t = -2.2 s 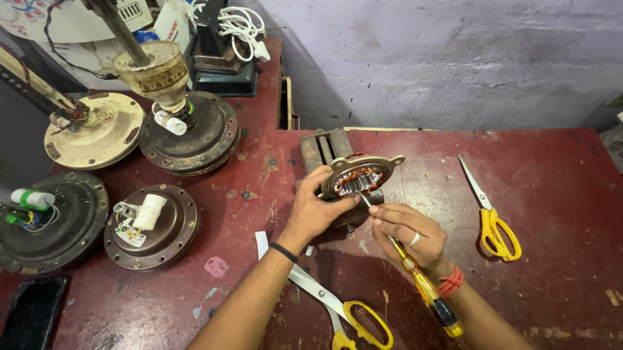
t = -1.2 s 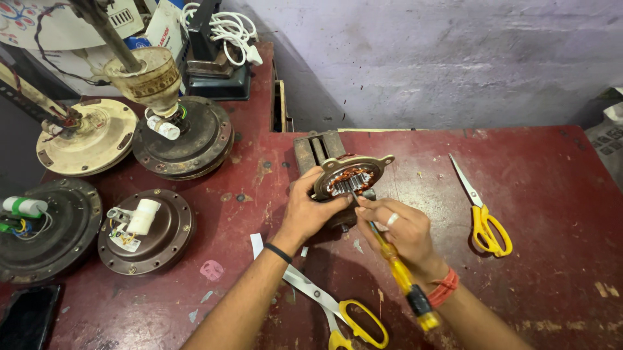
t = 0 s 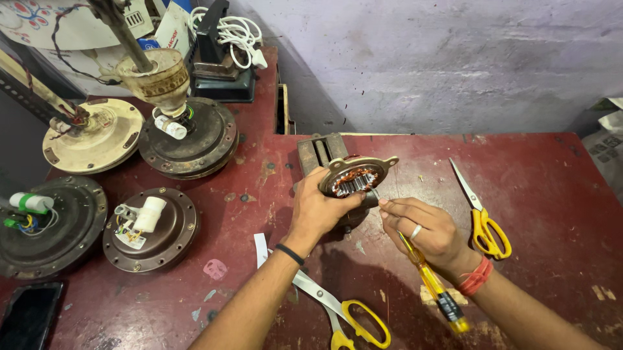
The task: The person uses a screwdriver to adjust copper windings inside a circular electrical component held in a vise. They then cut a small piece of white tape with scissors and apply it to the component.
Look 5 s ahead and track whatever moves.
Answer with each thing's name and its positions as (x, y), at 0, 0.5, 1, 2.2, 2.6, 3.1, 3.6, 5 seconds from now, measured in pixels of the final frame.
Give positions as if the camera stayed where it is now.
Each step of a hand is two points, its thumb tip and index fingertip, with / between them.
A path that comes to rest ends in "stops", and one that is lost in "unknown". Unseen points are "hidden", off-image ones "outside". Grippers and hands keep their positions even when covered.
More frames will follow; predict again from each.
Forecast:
yellow-handled screwdriver: (421, 264) (417, 263) (410, 263) (406, 263) (410, 264) (460, 110) (358, 129) (412, 179)
right hand: (382, 223)/(388, 219) (379, 218)/(386, 217) (375, 212)/(383, 212) (376, 211)/(384, 214) (375, 215)/(382, 216) (431, 105)/(411, 129) (355, 166)/(361, 166) (372, 195)/(385, 171)

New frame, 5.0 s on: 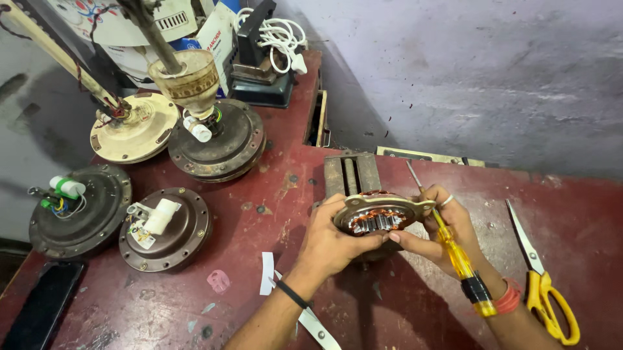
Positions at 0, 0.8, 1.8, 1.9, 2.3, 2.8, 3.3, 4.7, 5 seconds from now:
yellow-handled screwdriver: (446, 236) (435, 241) (470, 321) (468, 320) (468, 339) stops
small piece of white tape: hidden hidden (314, 290) (314, 290) (330, 283) (381, 288) (383, 246) (380, 240) (377, 239)
left hand: (383, 238)/(374, 212) (385, 238)/(380, 207) (290, 293)/(286, 265) (312, 300)/(303, 277) (331, 285)/(328, 285) (370, 291)/(379, 292) (350, 274)/(349, 262) (335, 293)/(335, 282) (337, 296)/(339, 283)
right hand: (395, 238)/(416, 213) (391, 235)/(417, 218) (466, 331)/(482, 322) (464, 330)/(479, 319) (433, 321)/(439, 310) (381, 302)/(385, 280) (389, 258)/(392, 253) (375, 246)/(391, 248) (372, 246)/(386, 245)

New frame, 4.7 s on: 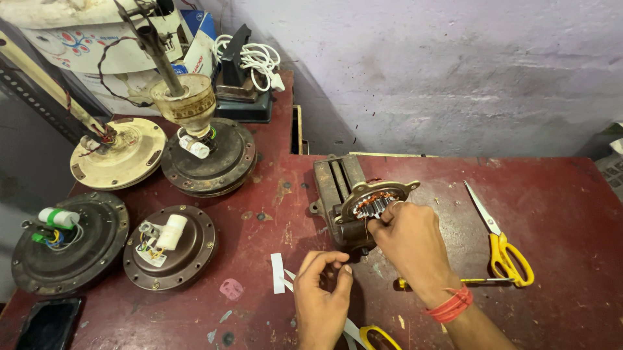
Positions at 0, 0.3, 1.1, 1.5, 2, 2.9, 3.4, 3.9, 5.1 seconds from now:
small piece of white tape: (377, 216) (374, 216) (378, 215) (381, 219) (378, 263) (384, 224) (379, 218) stops
left hand: (347, 269)/(345, 259) (349, 271)/(348, 260) (349, 274)/(349, 265) (340, 275)/(339, 265) (376, 270)/(377, 253) (361, 246)/(359, 235) (332, 258)/(330, 248) (333, 263)/(331, 254) (334, 259)/(333, 249)
right hand: (373, 222)/(386, 223) (371, 223)/(381, 221) (381, 222)/(384, 213) (385, 225)/(388, 218) (387, 272)/(383, 262) (389, 230)/(391, 227) (382, 223)/(387, 223) (377, 221)/(381, 218) (380, 215)/(384, 219)

